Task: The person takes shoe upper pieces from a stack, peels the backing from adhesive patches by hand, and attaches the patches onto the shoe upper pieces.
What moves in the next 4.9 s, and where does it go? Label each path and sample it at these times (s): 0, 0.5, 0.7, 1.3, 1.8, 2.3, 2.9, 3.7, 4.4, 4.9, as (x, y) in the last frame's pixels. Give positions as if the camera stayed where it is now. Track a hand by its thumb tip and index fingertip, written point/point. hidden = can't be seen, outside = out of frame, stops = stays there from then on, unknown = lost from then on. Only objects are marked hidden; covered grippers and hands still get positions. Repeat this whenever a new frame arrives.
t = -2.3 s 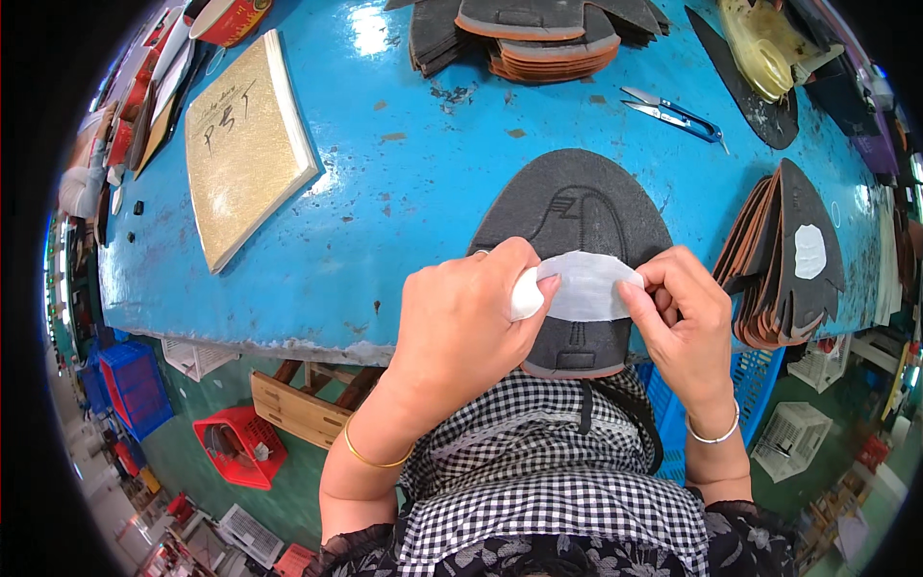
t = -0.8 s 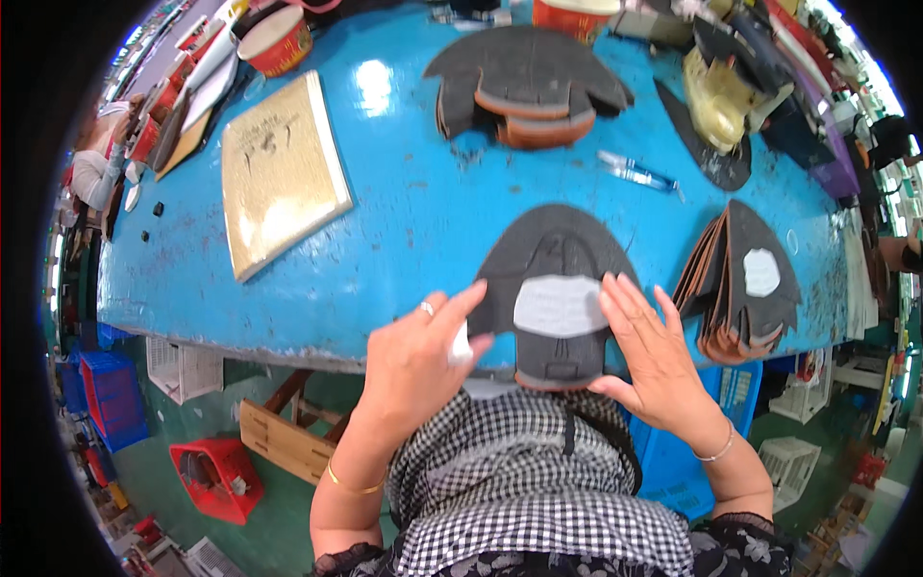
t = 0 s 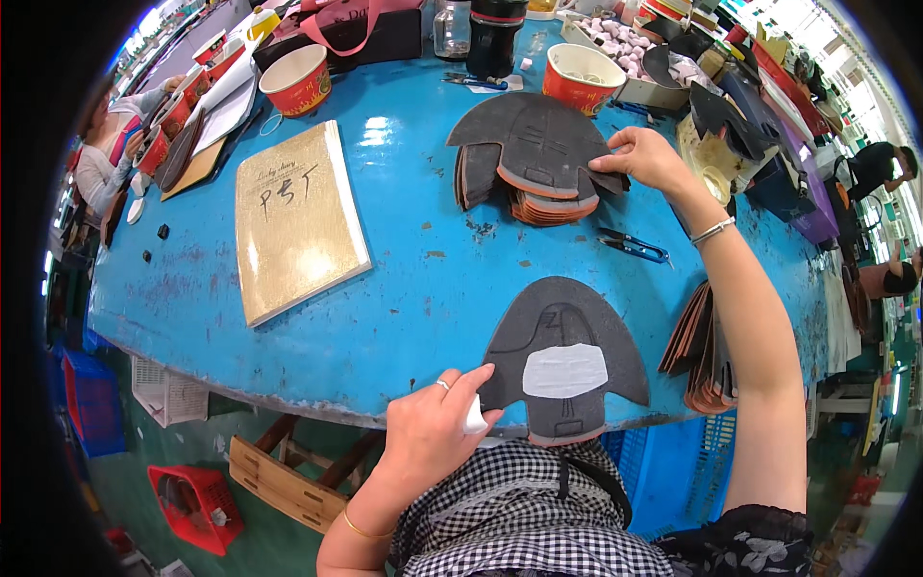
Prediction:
bundle of white adhesive patches: (475, 415) (473, 413) (474, 411) (474, 409) (455, 415) (439, 458) (470, 496) (512, 533) (502, 539) (499, 539)
white adhesive patch: hidden hidden hidden hidden hidden hidden (547, 492) (553, 498) (507, 489) (507, 486)
dark leather shoe upper: (537, 138) (535, 137) (539, 133) (539, 101) (574, 311) (567, 354) (568, 368) stops
left hand: (495, 416)/(493, 369) (496, 410)/(490, 367) (496, 409)/(490, 366) (497, 407)/(491, 364) (472, 407)/(475, 374) (473, 452)/(476, 444) (514, 491)/(509, 492) (563, 542)/(559, 534) (549, 527)/(549, 520) (549, 529)/(546, 522)
right hand: (596, 167)/(614, 146) (595, 163)/(616, 158) (594, 161)/(617, 162) (608, 134)/(622, 146) (653, 341)/(642, 277) (630, 372)/(621, 329) (556, 503)/(559, 452) (577, 512)/(591, 511) (558, 521)/(556, 511) (559, 520)/(557, 511)

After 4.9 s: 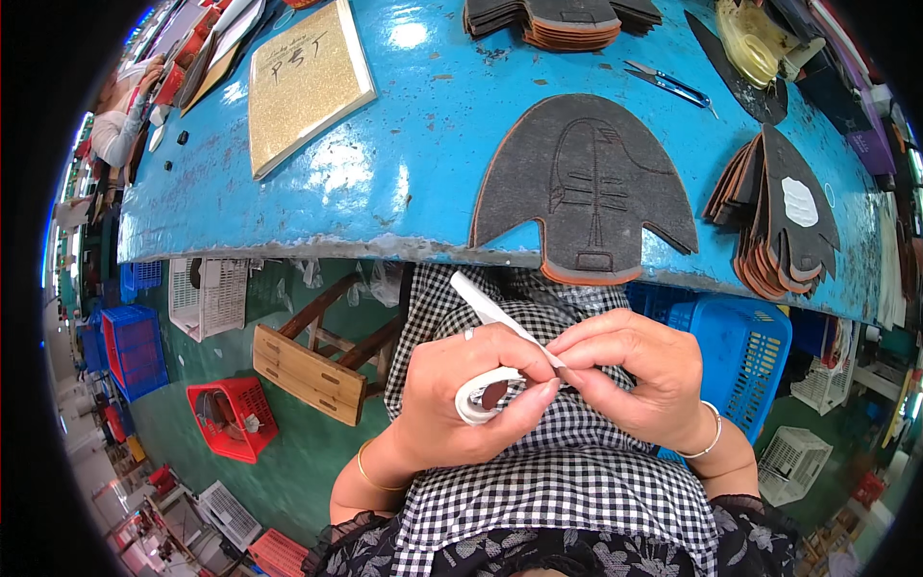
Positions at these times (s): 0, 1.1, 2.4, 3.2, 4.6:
bundle of white adhesive patches: (483, 392) (495, 401) (500, 406) (487, 376) (461, 378)
white adhesive patch: (499, 316) (511, 313) (511, 336) (525, 332) (532, 325)
left hand: (551, 389)/(547, 375) (551, 385)/(553, 371) (554, 389)/(557, 381) (558, 384)/(546, 376) (527, 381)/(514, 366)
right hand: (566, 377)/(562, 359) (568, 383)/(572, 361) (577, 381)/(579, 374) (573, 377)/(577, 363) (550, 389)/(558, 359)

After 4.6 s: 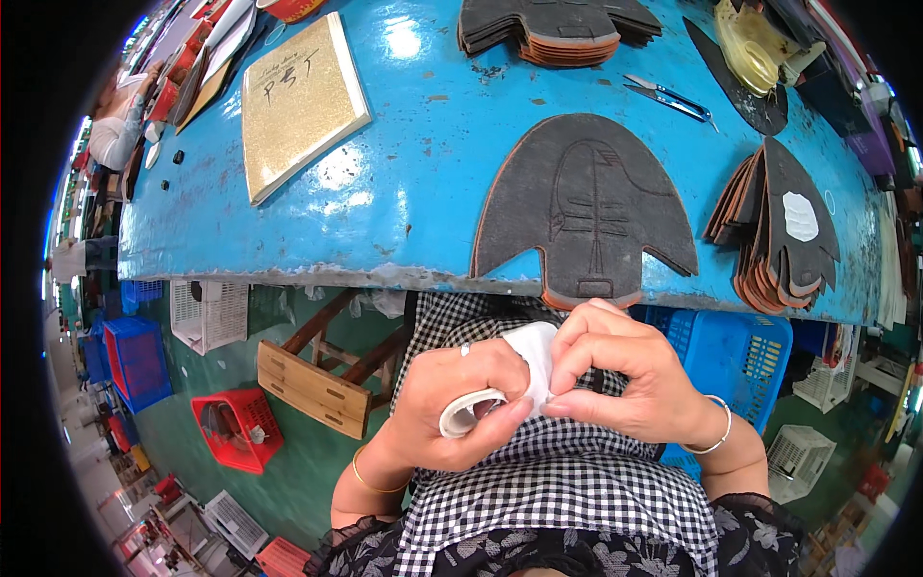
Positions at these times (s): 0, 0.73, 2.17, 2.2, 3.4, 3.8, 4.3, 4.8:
bundle of white adhesive patches: (467, 410) (465, 348) (536, 230) (538, 230) (489, 250) (494, 259) (498, 256) (353, 260)
white adhesive patch: (534, 358) (551, 376) (595, 228) (596, 227) (589, 212) (593, 214) (593, 214) hidden
dark leather shoe upper: (562, 17) (562, 17) (562, 17) (562, 17) (562, 17) (562, 17) outside (597, 161)
left hand: (530, 411)/(517, 398) (532, 361)/(519, 355) (558, 216)/(544, 221) (557, 215)/(543, 219) (497, 232)/(499, 220) (504, 240)/(504, 226) (508, 241)/(505, 220) (402, 244)/(386, 219)
right hand: (552, 418)/(559, 389) (661, 330)/(596, 311) (629, 217)/(640, 220) (629, 216)/(639, 218) (611, 296)/(639, 195) (632, 9)/outside (605, 5)/outside (673, 184)/(660, 122)

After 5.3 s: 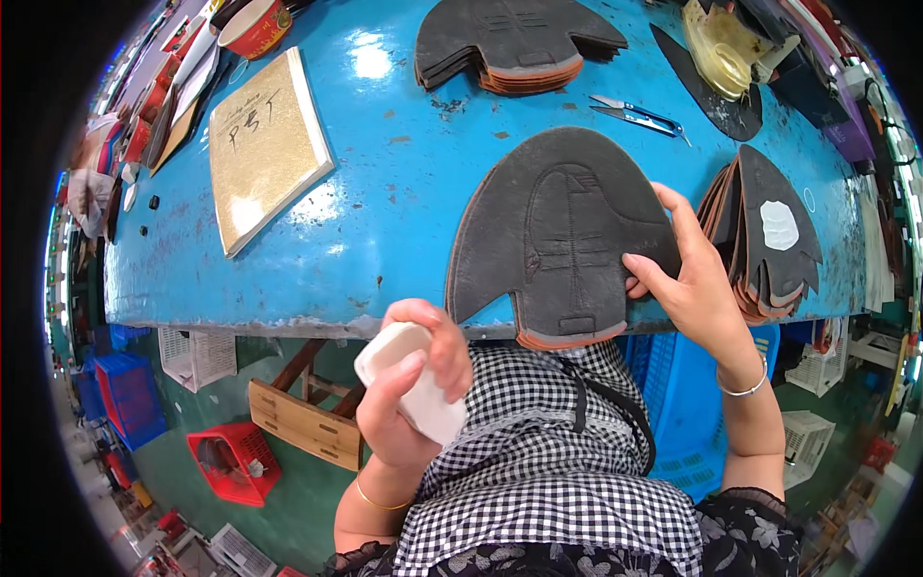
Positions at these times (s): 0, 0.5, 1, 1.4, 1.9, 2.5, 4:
bundle of white adhesive patches: (408, 378) (519, 374) (474, 373) (494, 417) (527, 440) (508, 412) (415, 379)
white adhesive patch: hidden hidden (587, 378) (564, 400) (541, 373) (549, 371) (592, 384)
left hand: (411, 361)/(433, 315) (585, 409)/(566, 295) (491, 352)/(517, 300) (550, 418)/(546, 414) (545, 422)/(555, 401) (573, 422)/(548, 409) (482, 391)/(472, 362)
right hand: (631, 259)/(641, 194) (535, 400)/(541, 365) (595, 355)/(597, 347) (573, 387)/(578, 375) (572, 402)/(574, 388) (568, 411)/(563, 402) (629, 361)/(639, 349)

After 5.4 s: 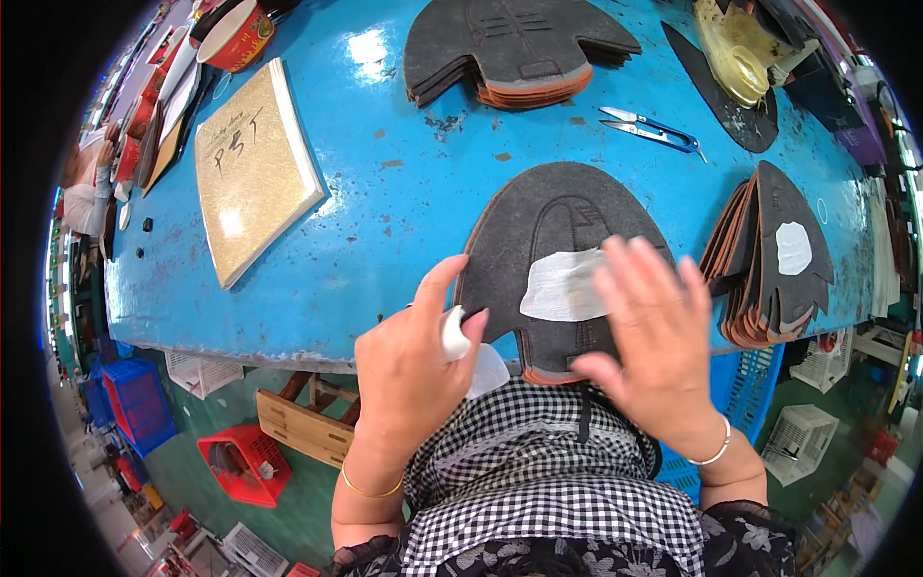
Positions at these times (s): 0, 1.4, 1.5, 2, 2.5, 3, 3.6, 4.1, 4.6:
bundle of white adhesive patches: (454, 333) (467, 350) (470, 348) (471, 340) (471, 336) (402, 346) (457, 421) (493, 458) (518, 502)
white adhesive patch: hidden hidden hidden hidden hidden hidden (558, 453) (588, 450) (557, 439)
dark leather shoe upper: (516, 35) (517, 32) (522, 30) (525, 28) (514, 19) (585, 124) (577, 287) stops
translucent patch backing film: (487, 372) (491, 374) (494, 372) (494, 368) (494, 368) (465, 374) hidden hidden hidden
left hand: (485, 317)/(470, 266) (480, 319)/(474, 291) (481, 317)/(477, 290) (479, 314)/(476, 292) (480, 313)/(476, 292) (444, 329)/(433, 302) (510, 427)/(527, 393) (546, 459)/(542, 454) (557, 484)/(564, 481)
right hand: (588, 349)/(614, 272) (576, 34)/(604, 9) (581, 36)/(608, 10) (579, 37)/(608, 11) (570, 27)/(594, 11) (676, 146)/(667, 78) (585, 450)/(592, 392) (591, 433)/(598, 416) (578, 478)/(580, 464)

